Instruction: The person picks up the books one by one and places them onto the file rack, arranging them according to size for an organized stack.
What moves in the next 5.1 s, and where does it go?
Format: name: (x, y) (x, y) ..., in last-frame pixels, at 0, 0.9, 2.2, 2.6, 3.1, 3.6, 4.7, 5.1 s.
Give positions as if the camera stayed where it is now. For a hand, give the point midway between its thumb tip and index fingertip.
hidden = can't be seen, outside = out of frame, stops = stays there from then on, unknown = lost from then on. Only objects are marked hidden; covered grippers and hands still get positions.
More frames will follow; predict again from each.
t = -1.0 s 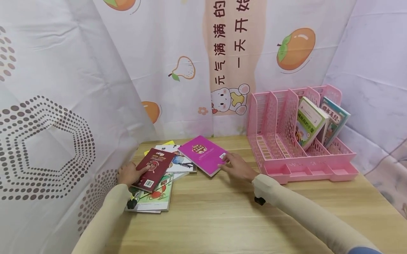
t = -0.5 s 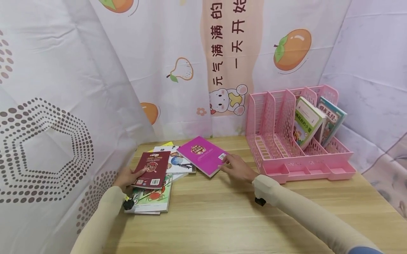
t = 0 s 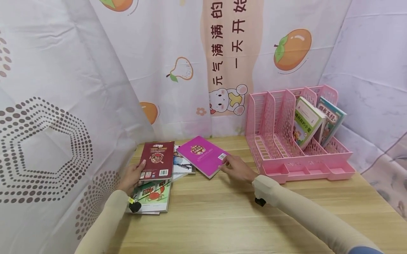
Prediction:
dark red detective book: (156, 161) (191, 152) (214, 143) (212, 145) (216, 150) (227, 143) (275, 121) (290, 120)
left hand: (147, 162) (188, 157) (208, 155) (208, 157) (209, 159) (216, 161) (235, 167) (244, 167)
right hand: (225, 166) (222, 169) (227, 161) (229, 165) (239, 170) (247, 163) (288, 147) (301, 146)

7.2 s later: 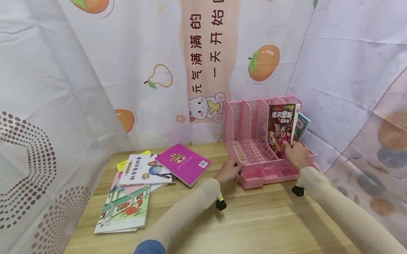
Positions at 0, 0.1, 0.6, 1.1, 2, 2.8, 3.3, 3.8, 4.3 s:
left hand: (247, 168) (248, 168) (248, 168) (248, 167) (241, 168) (204, 165) (190, 168) (181, 169) (173, 171)
right hand: (291, 147) (289, 147) (283, 148) (283, 145) (273, 142) (245, 144) (228, 149) (219, 158) (209, 168)

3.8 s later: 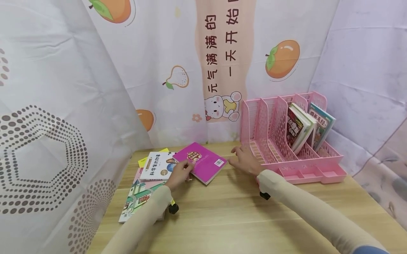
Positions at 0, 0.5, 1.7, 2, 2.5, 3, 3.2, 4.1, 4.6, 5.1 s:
magenta fairy tale book: (200, 162) (200, 162) (198, 159) (198, 158) (198, 158) (196, 160) (192, 160) (198, 155) (191, 155) (193, 157)
left hand: (197, 167) (189, 168) (183, 171) (183, 171) (188, 171) (193, 168) (189, 166) (194, 163) (195, 154) (186, 153)
right hand: (235, 157) (224, 167) (211, 177) (211, 175) (209, 175) (205, 179) (212, 169) stops

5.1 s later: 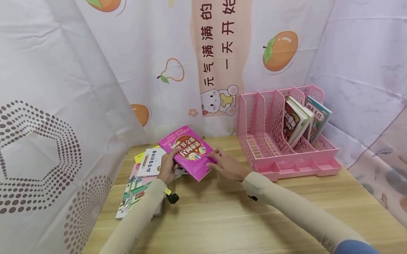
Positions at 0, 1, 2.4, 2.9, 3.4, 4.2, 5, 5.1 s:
magenta fairy tale book: (189, 152) (200, 161) (231, 132) (248, 125) (265, 120) (296, 116) (307, 120) (307, 120)
left hand: (183, 149) (187, 157) (209, 165) (217, 165) (226, 167) (245, 169) (262, 169) (263, 170)
right hand: (209, 162) (218, 170) (244, 151) (259, 142) (271, 141) (296, 138) (308, 141) (308, 142)

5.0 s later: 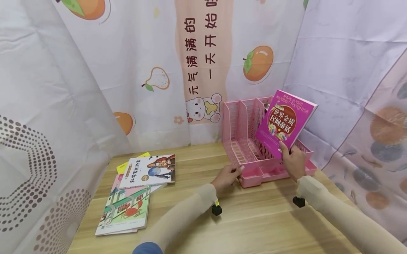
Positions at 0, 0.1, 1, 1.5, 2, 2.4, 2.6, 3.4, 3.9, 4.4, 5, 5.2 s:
magenta fairy tale book: (285, 125) (285, 125) (269, 125) (264, 124) (261, 125) (259, 130) (260, 129) (258, 129) (254, 126) (251, 132) stops
left hand: (247, 173) (247, 173) (245, 167) (245, 167) (245, 167) (245, 166) (245, 167) (243, 167) (227, 162) (210, 161) (189, 162) (182, 162)
right hand: (286, 144) (287, 145) (277, 145) (275, 145) (270, 144) (266, 143) (267, 141) (267, 144) (257, 145) (238, 148) (222, 151) (217, 154)

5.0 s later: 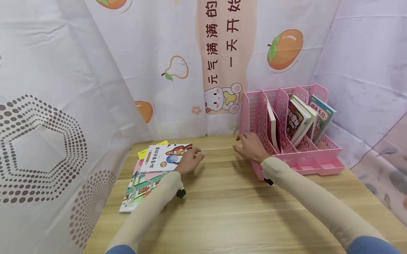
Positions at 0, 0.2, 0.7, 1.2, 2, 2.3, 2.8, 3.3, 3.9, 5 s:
white illustrated book: (167, 158) (167, 158) (167, 158) (167, 158) (167, 158) (166, 157) (167, 157) (172, 157) (184, 156) (197, 162)
left hand: (206, 152) (199, 153) (182, 156) (162, 161) (147, 172) (150, 168) (148, 165) (152, 163) (163, 160) (176, 158)
right hand: (240, 144) (234, 146) (221, 153) (214, 158) (215, 161) (217, 161) (220, 161) (220, 158) (218, 150) (213, 173)

